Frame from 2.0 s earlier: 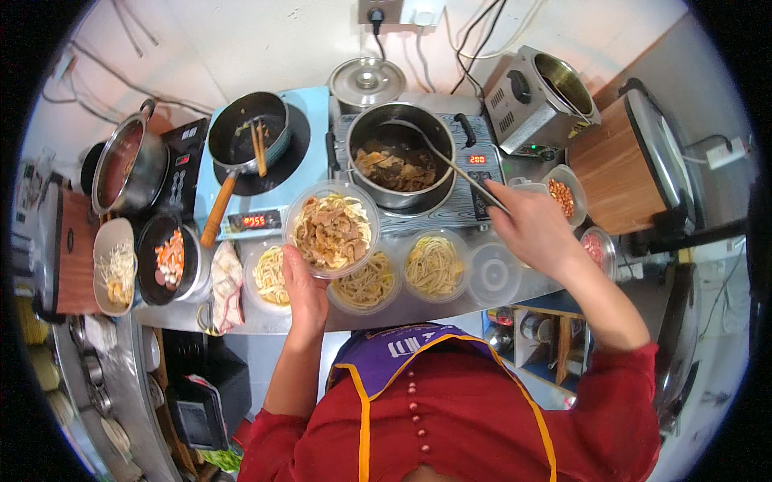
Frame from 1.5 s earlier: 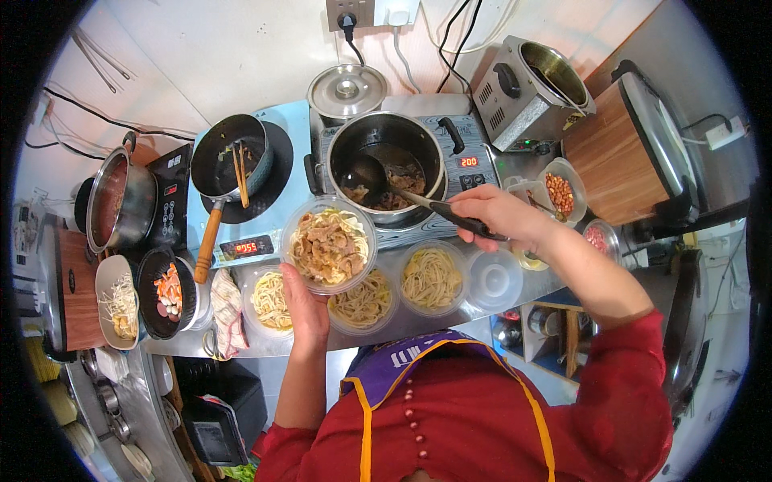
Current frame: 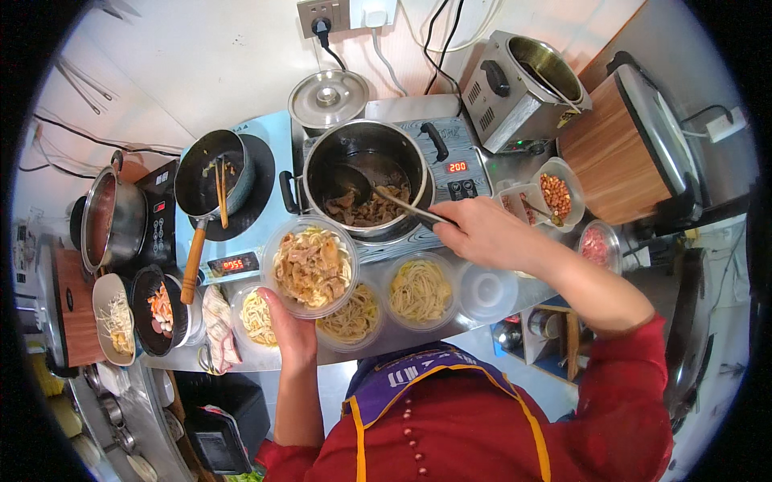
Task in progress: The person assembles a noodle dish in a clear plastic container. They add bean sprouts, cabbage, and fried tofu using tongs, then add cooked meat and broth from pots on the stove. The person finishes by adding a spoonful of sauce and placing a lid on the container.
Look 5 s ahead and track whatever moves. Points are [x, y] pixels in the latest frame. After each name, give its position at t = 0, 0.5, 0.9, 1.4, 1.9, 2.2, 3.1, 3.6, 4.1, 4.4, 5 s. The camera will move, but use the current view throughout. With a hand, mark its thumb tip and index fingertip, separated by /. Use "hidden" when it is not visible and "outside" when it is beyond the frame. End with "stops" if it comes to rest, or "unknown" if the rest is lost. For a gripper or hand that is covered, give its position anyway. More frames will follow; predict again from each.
clear plastic container of noodles topped with meat: [310, 268] [312, 267] [311, 273] [315, 276] [306, 289] [315, 267] [316, 260] [313, 266] [309, 255] [307, 254] [266, 308]
black ladle with metal shaft: [396, 201] [424, 202] [382, 262] [416, 184] [411, 183] [423, 169] [372, 240] [368, 257] [357, 298] [356, 304] [344, 164]
left hand: [257, 288]/[285, 262] [258, 291]/[286, 264] [258, 292]/[285, 264] [258, 294]/[283, 271] [244, 300]/[274, 279] [251, 278]/[282, 260] [255, 277]/[287, 248] [250, 281]/[280, 251] [247, 276]/[282, 246] [245, 276]/[280, 246] [222, 335]/[241, 301]
right hand: [441, 224]/[445, 229] [497, 214]/[477, 217] [502, 307]/[476, 281] [482, 220]/[466, 189] [476, 196]/[453, 190] [490, 180]/[471, 179] [499, 297]/[466, 256] [494, 325]/[461, 286] [481, 350]/[450, 315] [483, 359]/[452, 319] [442, 248]/[425, 200]

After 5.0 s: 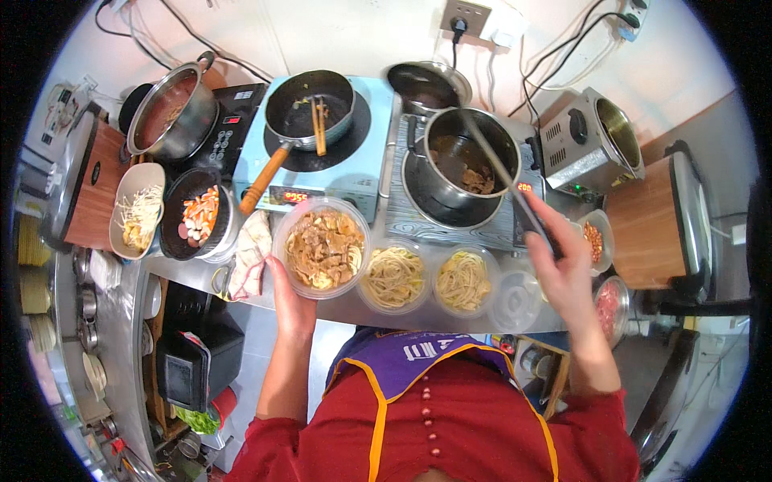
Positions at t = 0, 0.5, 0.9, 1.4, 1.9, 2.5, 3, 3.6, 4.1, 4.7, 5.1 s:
clear plastic container of noodles topped with meat: [322, 247] [303, 265] [288, 279] [328, 271] [341, 260] [427, 218] [451, 226] [458, 227] [456, 223] [452, 218] [449, 216]
black ladle with metal shaft: [480, 141] [318, 114] [328, 128] stops
steel pot with black handles holding cooked meat: [468, 159] [468, 159] [467, 157] [462, 160] [476, 158] [514, 143] [517, 147] [521, 144] [523, 134] [508, 129] [499, 130]
right hand: [525, 236]/[527, 193] [351, 152]/[342, 128] [486, 125]/[494, 111] [502, 157]/[510, 164] [522, 155]/[528, 162] [574, 151]/[580, 129] [581, 164]/[591, 135] [582, 166]/[597, 139] [583, 162]/[601, 134] [572, 163]/[589, 132] [564, 166]/[580, 135]

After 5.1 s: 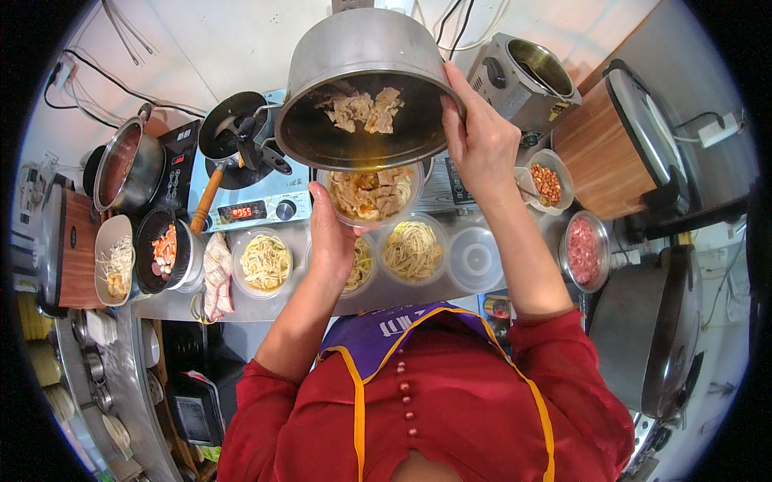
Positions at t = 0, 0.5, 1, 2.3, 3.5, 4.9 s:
clear plastic container of noodles topped with meat: [369, 189] [368, 188] [356, 204] [185, 329] [107, 285] [107, 244]
black ladle with metal shaft: [249, 143] [249, 143] hidden [237, 124] [118, 160] [112, 164]
steel pot with black handles holding cooked meat: [368, 90] [368, 91] [394, 87] [372, 132] stops
left hand: [310, 182]/[350, 171] [310, 182]/[349, 171] [297, 210]/[332, 196] [156, 366]/[171, 330] [87, 311]/[101, 288] [88, 263]/[106, 248]
right hand: [448, 101]/[448, 65] [448, 108]/[450, 68] [445, 90]/[459, 96] [282, 145]/[265, 116] [133, 176]/[133, 155] [122, 158]/[125, 160]

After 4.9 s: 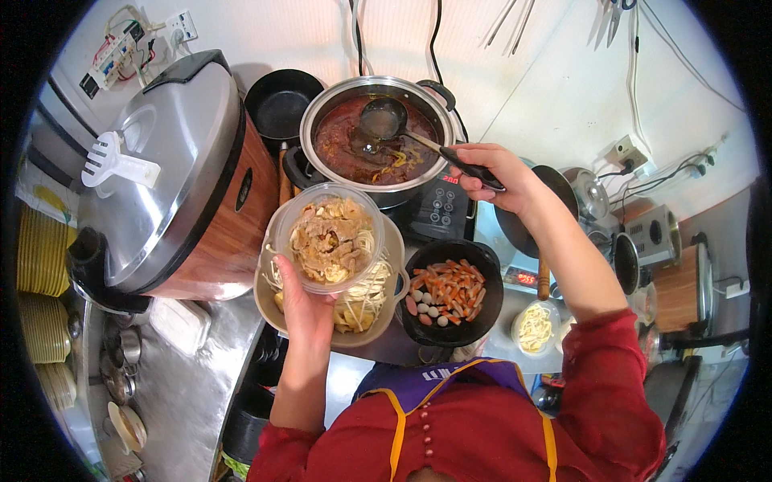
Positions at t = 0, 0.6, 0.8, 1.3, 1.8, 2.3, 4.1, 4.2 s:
black ladle with metal shaft: [428, 143] [430, 203] [419, 216] [429, 144] [424, 142] [424, 141] [428, 157] [430, 149]
left hand: [273, 256]/[304, 236] [284, 242]/[312, 226] [285, 238]/[314, 223] [280, 243]/[312, 218] [269, 250]/[301, 228] [270, 251]/[298, 230] [275, 249]/[305, 224] [274, 249]/[305, 224]
right hand: [460, 154]/[450, 155] [511, 223]/[476, 212] [500, 264]/[472, 234] [481, 211]/[470, 161] [461, 186]/[455, 157] [462, 185]/[456, 157] [489, 233]/[478, 180] [485, 220]/[475, 172]

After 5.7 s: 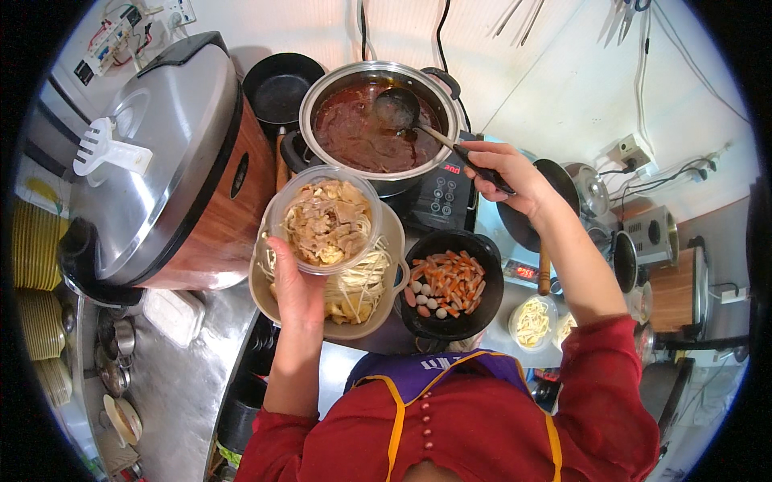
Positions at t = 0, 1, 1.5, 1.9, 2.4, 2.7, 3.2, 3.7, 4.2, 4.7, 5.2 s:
black ladle with metal shaft: [440, 137] [420, 219] [413, 210] [402, 225] [409, 244] [455, 136] [447, 134] [429, 206] [424, 212] [443, 181] [430, 139]
right hand: [472, 156]/[459, 150] [493, 277]/[465, 238] [494, 287]/[473, 233] [490, 303]/[467, 247] [504, 313]/[483, 258] [501, 199]/[491, 164] [479, 167]/[470, 152] [516, 246]/[482, 223] [503, 274]/[476, 238] [521, 232]/[489, 209] [457, 198]/[461, 158]

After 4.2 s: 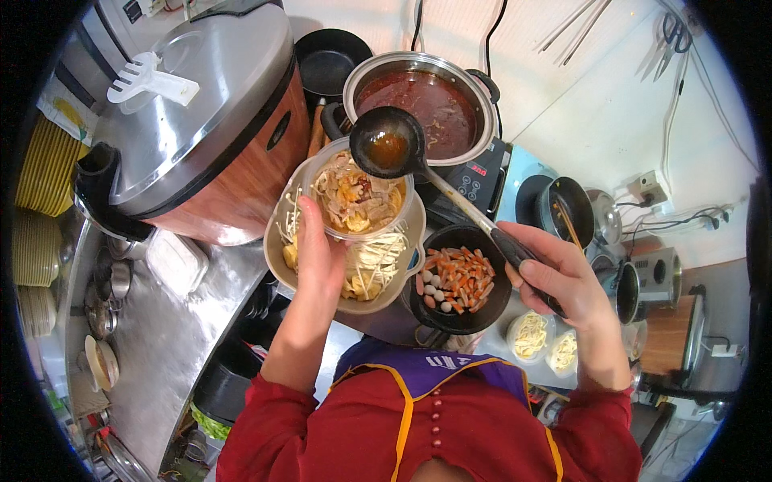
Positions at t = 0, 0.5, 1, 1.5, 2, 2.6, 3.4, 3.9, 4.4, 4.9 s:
clear plastic container of noodles topped with meat: [357, 190] [366, 191] [362, 202] [441, 238] [543, 340] [519, 351] [522, 349] [521, 348] stops
black ladle with metal shaft: [454, 196] [476, 171] [466, 133] [621, 276] [622, 318] [626, 318] [626, 318] hidden hidden hidden
pair of wooden chopsticks: [569, 225] [569, 225] [569, 225] [569, 225] [569, 225] [569, 225] [582, 347] [590, 356] [592, 366] [598, 369]
left hand: [298, 197]/[328, 180] [303, 198]/[334, 180] [297, 211]/[327, 189] [397, 244]/[410, 218] [522, 350]/[524, 318] [494, 368]/[496, 333] [494, 360]/[496, 329] unknown
right hand: [522, 266]/[499, 230] [544, 229]/[516, 205] [483, 194]/[493, 156] [616, 332]/[618, 303] [620, 352]/[629, 334] [580, 276]/[585, 259] [628, 364]/[610, 365] [633, 365]/[615, 372] [632, 378]/[616, 378] [632, 383]/[617, 381]

